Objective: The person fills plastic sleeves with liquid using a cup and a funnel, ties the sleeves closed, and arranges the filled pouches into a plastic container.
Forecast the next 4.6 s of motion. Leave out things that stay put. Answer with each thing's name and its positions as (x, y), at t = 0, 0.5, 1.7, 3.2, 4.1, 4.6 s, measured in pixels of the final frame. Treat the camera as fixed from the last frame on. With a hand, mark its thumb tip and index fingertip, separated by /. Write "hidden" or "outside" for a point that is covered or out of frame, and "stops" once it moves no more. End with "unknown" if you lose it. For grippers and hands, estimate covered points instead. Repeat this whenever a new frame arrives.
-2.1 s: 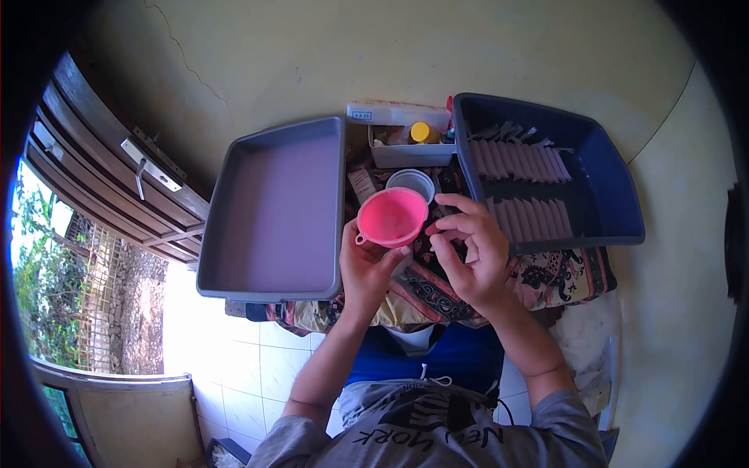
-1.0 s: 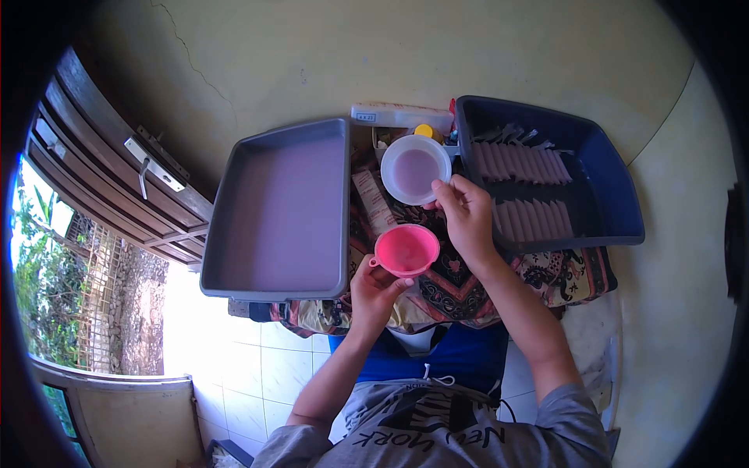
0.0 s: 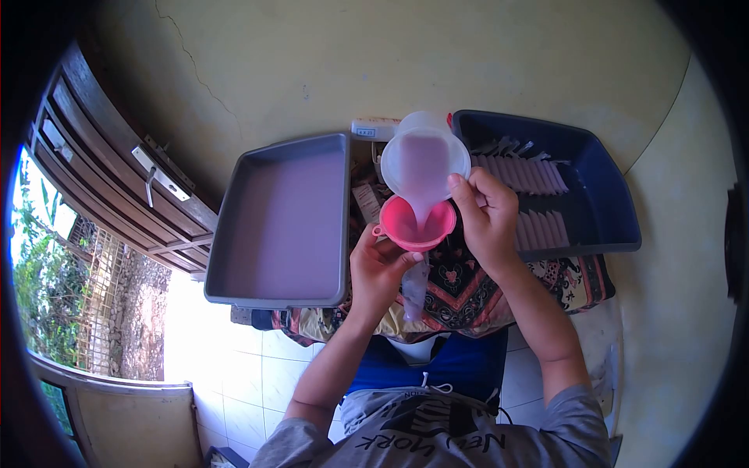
pink funnel: (417, 223) (413, 218) (370, 205) (421, 172) (410, 195) (410, 195)
translucent plastic cup: (425, 160) (431, 147) (418, 194) (412, 212) stops
clear plastic sleeve: (414, 290) (413, 280) (389, 259) (395, 254) (413, 248) (424, 258)
left hand: (423, 250)/(403, 224) (418, 248)/(397, 226) (385, 236)/(359, 208) (393, 223)/(370, 216) (381, 230)/(388, 221) (400, 241)/(422, 230)
right hand: (452, 177)/(467, 201) (459, 163)/(459, 192) (429, 197)/(429, 214) (423, 192)/(428, 186) (417, 227)/(418, 223) (431, 241)/(428, 238)

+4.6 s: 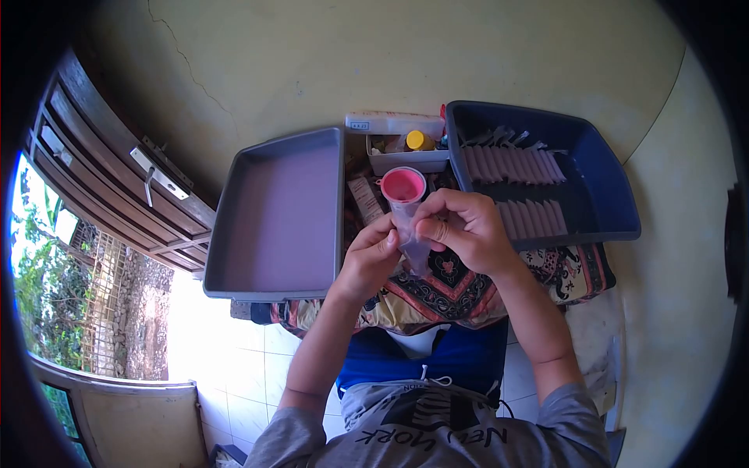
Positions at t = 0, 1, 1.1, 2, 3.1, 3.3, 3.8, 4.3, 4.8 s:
clear plastic sleeve: (414, 246) (409, 265) (412, 270) (416, 261) (403, 268) (406, 268) (407, 274) (405, 277) (409, 270)
left hand: (390, 229)/(414, 218) (413, 250)/(395, 236) (415, 253)/(399, 236) (411, 263)/(405, 247) (423, 264)/(411, 253) (424, 262)/(412, 252) (417, 272)/(413, 263) (419, 275)/(410, 262) (419, 266)/(406, 250)
right hand: (420, 228)/(417, 225) (428, 245)/(412, 224) (425, 246)/(417, 228) (424, 262)/(434, 257) (437, 231)/(431, 246) (426, 248)/(425, 247) (423, 262)/(435, 261) (417, 259)/(424, 259) (418, 254)/(423, 256)

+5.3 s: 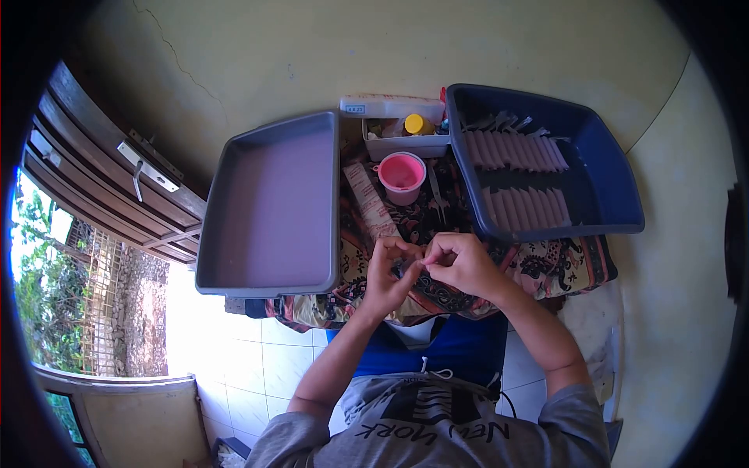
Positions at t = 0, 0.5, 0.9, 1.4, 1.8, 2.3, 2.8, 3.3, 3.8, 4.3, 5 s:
clear plastic sleeve: (417, 264) (418, 258) (416, 263) (418, 256) (421, 254) (420, 254) (419, 250) (414, 260) (411, 273) (415, 275) (411, 280)
left hand: (421, 264)/(404, 246) (420, 255)/(401, 239) (426, 260)/(411, 243) (421, 255)/(412, 242) (416, 253)/(401, 241) (418, 256)/(406, 235) (418, 255)/(403, 232) (415, 252)/(398, 229) (405, 249)/(381, 240) (403, 245)/(388, 233) (411, 265)/(400, 247)
right hand: (427, 266)/(432, 263) (430, 262)/(429, 258) (428, 261)/(430, 247) (428, 250)/(431, 242) (435, 249)/(424, 241) (425, 253)/(431, 246) (428, 257)/(429, 245) (425, 263)/(425, 257) (424, 283)/(429, 270) (427, 272)/(427, 266) (419, 279)/(424, 271)

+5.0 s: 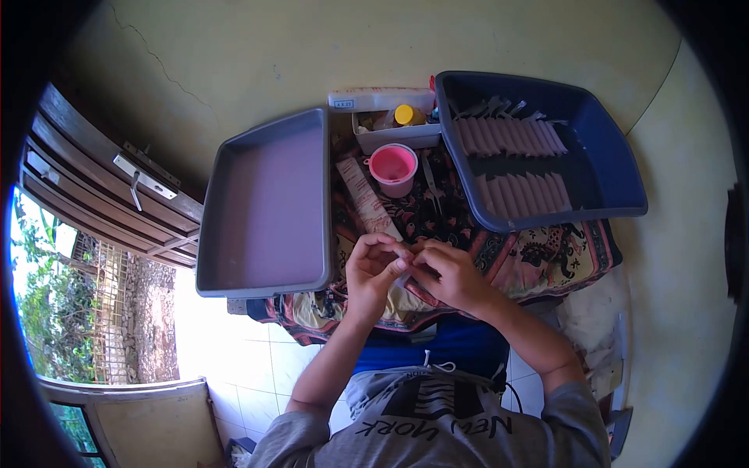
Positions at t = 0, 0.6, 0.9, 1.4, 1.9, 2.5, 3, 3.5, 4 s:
left hand: (403, 259)/(391, 240) (401, 270)/(404, 262) (393, 269)/(393, 265) (398, 254)/(401, 252) (393, 255)/(398, 252) (406, 257)/(409, 253) (391, 248)/(398, 248) (398, 251)/(403, 251) (391, 244)/(397, 244)
right hand: (412, 272)/(417, 264) (408, 277)/(407, 268) (409, 280)/(405, 272) (410, 271)/(416, 263) (415, 277)/(420, 272) (410, 265)/(412, 257) (412, 271)/(412, 263) (402, 273)/(405, 263) (405, 286)/(403, 270)

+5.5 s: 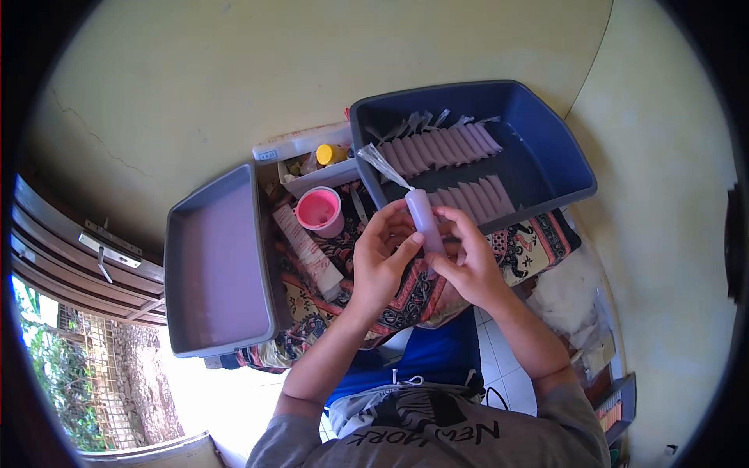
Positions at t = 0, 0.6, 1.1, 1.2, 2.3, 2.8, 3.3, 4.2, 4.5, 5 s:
clear plastic sleeve: (424, 222) (498, 119) (496, 131) (495, 133) stops
left hand: (422, 235)/(407, 200) (513, 150)/(510, 140) (489, 168)/(492, 150) (489, 172)/(492, 154) (487, 172)/(492, 154) (487, 174)/(495, 158) (486, 175)/(491, 163) stops
right hand: (429, 256)/(434, 210) (508, 135)/(507, 130) (504, 137)/(504, 132) (503, 141)/(504, 133) (504, 140)/(495, 133) (507, 142)/(495, 129) (500, 136)/(493, 127) (502, 138)/(498, 139) (498, 139)/(496, 133) (497, 139)/(495, 128)

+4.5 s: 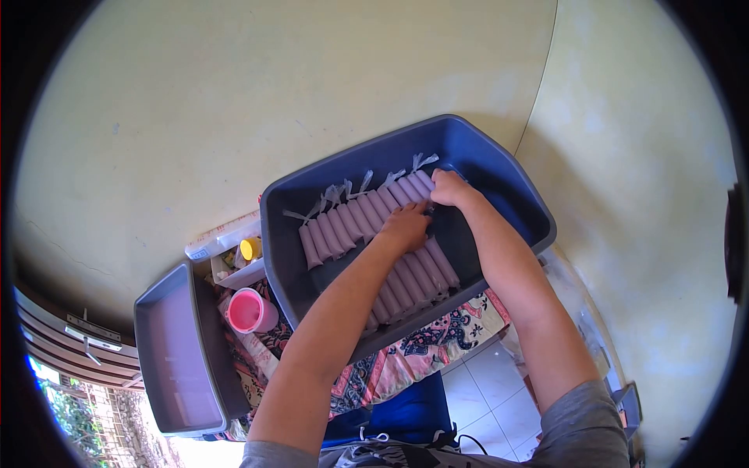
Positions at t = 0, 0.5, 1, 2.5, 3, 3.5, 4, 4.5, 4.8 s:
left hand: (422, 237)/(429, 223) (422, 238)/(428, 223) (421, 236)/(428, 223) (422, 236)/(430, 219) (391, 233)/(387, 222) (263, 364)/(279, 362) (270, 391)/(266, 389) (265, 388)/(256, 373) (267, 385)/(260, 372)
right hand: (437, 189)/(435, 181) (436, 188)/(435, 175) (441, 194)/(435, 177) (447, 183)/(446, 187) (422, 189)/(418, 187) (338, 328)/(332, 320) (285, 407)/(289, 403) (275, 372)/(273, 366) (277, 378)/(269, 371)

